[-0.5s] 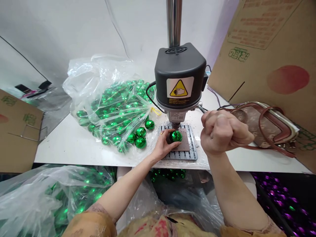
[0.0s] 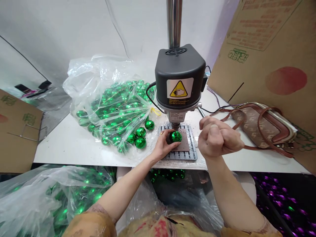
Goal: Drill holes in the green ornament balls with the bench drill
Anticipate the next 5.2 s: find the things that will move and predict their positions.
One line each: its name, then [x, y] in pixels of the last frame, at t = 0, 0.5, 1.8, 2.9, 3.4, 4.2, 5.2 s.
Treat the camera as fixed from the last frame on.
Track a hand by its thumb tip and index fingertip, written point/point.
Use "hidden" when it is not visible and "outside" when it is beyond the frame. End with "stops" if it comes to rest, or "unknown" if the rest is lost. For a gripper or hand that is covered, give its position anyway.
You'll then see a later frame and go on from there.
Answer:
drill press feed lever: [202, 115] [202, 108] [206, 106] [203, 110] [202, 115] [205, 95] [205, 97]
green ornament ball: [176, 136] [175, 159] hidden hidden hidden hidden hidden
green ornament ball: [150, 125] [150, 125] [175, 136] [177, 136] [177, 137] [174, 140] hidden
green ornament ball: [140, 143] [140, 143] [140, 143] [140, 143] [140, 143] [140, 143] [168, 138]
left hand: [181, 143]/[175, 131] [184, 169]/[176, 154] [177, 142]/[176, 130] [179, 143]/[175, 131] [180, 142]/[175, 130] [178, 145]/[172, 136] [173, 142]/[170, 131]
right hand: [209, 128]/[220, 143] [227, 80]/[222, 112] [227, 83]/[224, 113] [217, 119]/[223, 136] [209, 125]/[219, 142] [214, 46]/[222, 69] [215, 45]/[221, 71]

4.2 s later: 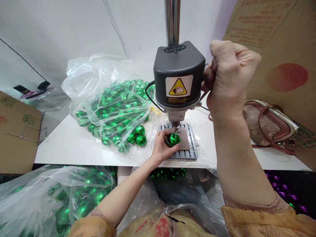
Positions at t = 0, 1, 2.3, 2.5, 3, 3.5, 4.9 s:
drill press feed lever: [204, 93] [204, 95] [205, 93] [204, 104] [202, 109] [203, 111] [201, 105]
green ornament ball: [141, 140] [168, 137] [177, 136] [177, 136] [176, 137] [176, 136] hidden
green ornament ball: [140, 130] [140, 130] [140, 130] [140, 130] [140, 130] [140, 130] [158, 135]
left hand: [178, 144]/[172, 135] [173, 141]/[170, 130] [181, 141]/[174, 130] [180, 141]/[174, 130] [181, 141]/[174, 130] [181, 142]/[174, 131] [160, 137]/[159, 128]
right hand: [212, 42]/[221, 66] [214, 42]/[220, 68] [212, 40]/[221, 69] [227, 68]/[222, 107] [219, 108]/[218, 132] [211, 122]/[218, 139] [228, 68]/[218, 104]

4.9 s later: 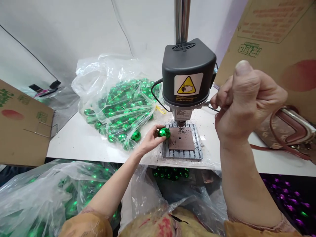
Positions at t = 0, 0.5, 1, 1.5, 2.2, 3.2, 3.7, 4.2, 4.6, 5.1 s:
green ornament ball: [164, 133] [180, 134] [185, 135] [184, 134] [184, 133] [182, 154] hidden hidden hidden hidden
green ornament ball: hidden hidden hidden hidden hidden hidden hidden [164, 127] [176, 132] [181, 135]
left hand: [165, 136]/[164, 127] [178, 135]/[178, 128] [184, 138]/[181, 129] [183, 138]/[181, 129] [184, 138]/[180, 129] [187, 159]/[182, 148] [153, 121]/[157, 115] [161, 120]/[166, 120] [178, 134]/[175, 125] [185, 140]/[180, 129]
right hand: [242, 64]/[229, 103] [243, 66]/[230, 104] [245, 68]/[230, 103] [239, 95]/[230, 125] [225, 118]/[232, 135] [242, 65]/[230, 102] [243, 70]/[227, 106] [244, 74]/[231, 109] stops

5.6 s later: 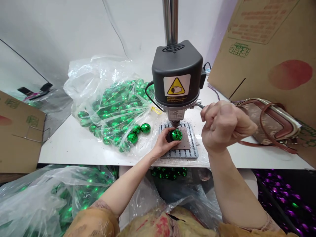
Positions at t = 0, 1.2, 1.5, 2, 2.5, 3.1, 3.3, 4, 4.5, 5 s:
green ornament ball: [177, 135] [173, 145] [174, 189] hidden hidden hidden hidden hidden hidden hidden
green ornament ball: [146, 128] [146, 128] [146, 128] [157, 129] [172, 135] [175, 134] stops
left hand: [181, 141]/[176, 129] [180, 151]/[173, 140] [172, 160]/[170, 151] [160, 130]/[157, 123] [174, 140]/[170, 130] [179, 140]/[174, 129] [183, 140]/[178, 129] [182, 140]/[175, 130] stops
right hand: [223, 106]/[219, 129] [226, 69]/[218, 104] [228, 72]/[217, 109] [230, 74]/[219, 110] [229, 77]/[220, 109] [231, 77]/[220, 111] [230, 77]/[220, 111] [223, 109]/[222, 130] [212, 119]/[221, 135] [212, 120]/[217, 137]

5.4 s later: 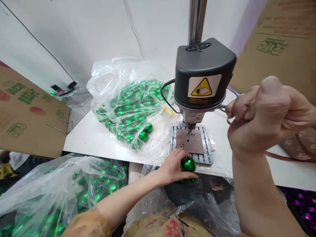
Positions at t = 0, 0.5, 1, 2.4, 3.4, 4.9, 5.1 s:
green ornament ball: [148, 128] [154, 125] [181, 133] [191, 137] [188, 141] hidden hidden
green ornament ball: [143, 136] [143, 136] [143, 136] [143, 136] [143, 136] [188, 135] [188, 136]
left hand: [198, 177]/[191, 158] [157, 128]/[159, 123] [179, 130]/[180, 126] [195, 144]/[189, 132] [193, 144]/[186, 134] [188, 137]/[185, 129] [189, 139]/[184, 130]
right hand: [267, 80]/[248, 119] [268, 83]/[250, 121] [270, 83]/[250, 119] [252, 119]/[248, 139] [263, 77]/[247, 113] [273, 75]/[251, 113] [275, 76]/[255, 113]

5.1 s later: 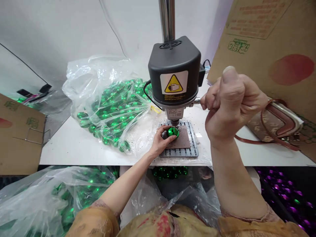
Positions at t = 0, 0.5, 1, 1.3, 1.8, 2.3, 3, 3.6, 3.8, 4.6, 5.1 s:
green ornament ball: [173, 133] [175, 132] [175, 132] [175, 132] [171, 137] [160, 188] hidden hidden hidden hidden hidden
green ornament ball: hidden hidden hidden hidden hidden hidden [153, 124] [165, 127] [169, 128] [176, 134] [176, 133]
left hand: [176, 136]/[171, 127] [181, 138]/[176, 128] [181, 138]/[175, 128] [181, 138]/[175, 129] [180, 141]/[172, 134] [138, 127]/[141, 122] [152, 129]/[155, 120] [165, 126]/[161, 122] [167, 128]/[166, 123] [180, 138]/[175, 129] [180, 139]/[175, 129]
right hand: [229, 71]/[221, 106] [226, 81]/[221, 114] [217, 114]/[222, 130] [213, 117]/[221, 133] [223, 65]/[217, 101] [227, 68]/[217, 106] [228, 70]/[217, 107] [227, 72]/[217, 107] [228, 72]/[217, 110] [226, 86]/[222, 119] [217, 115]/[219, 131]

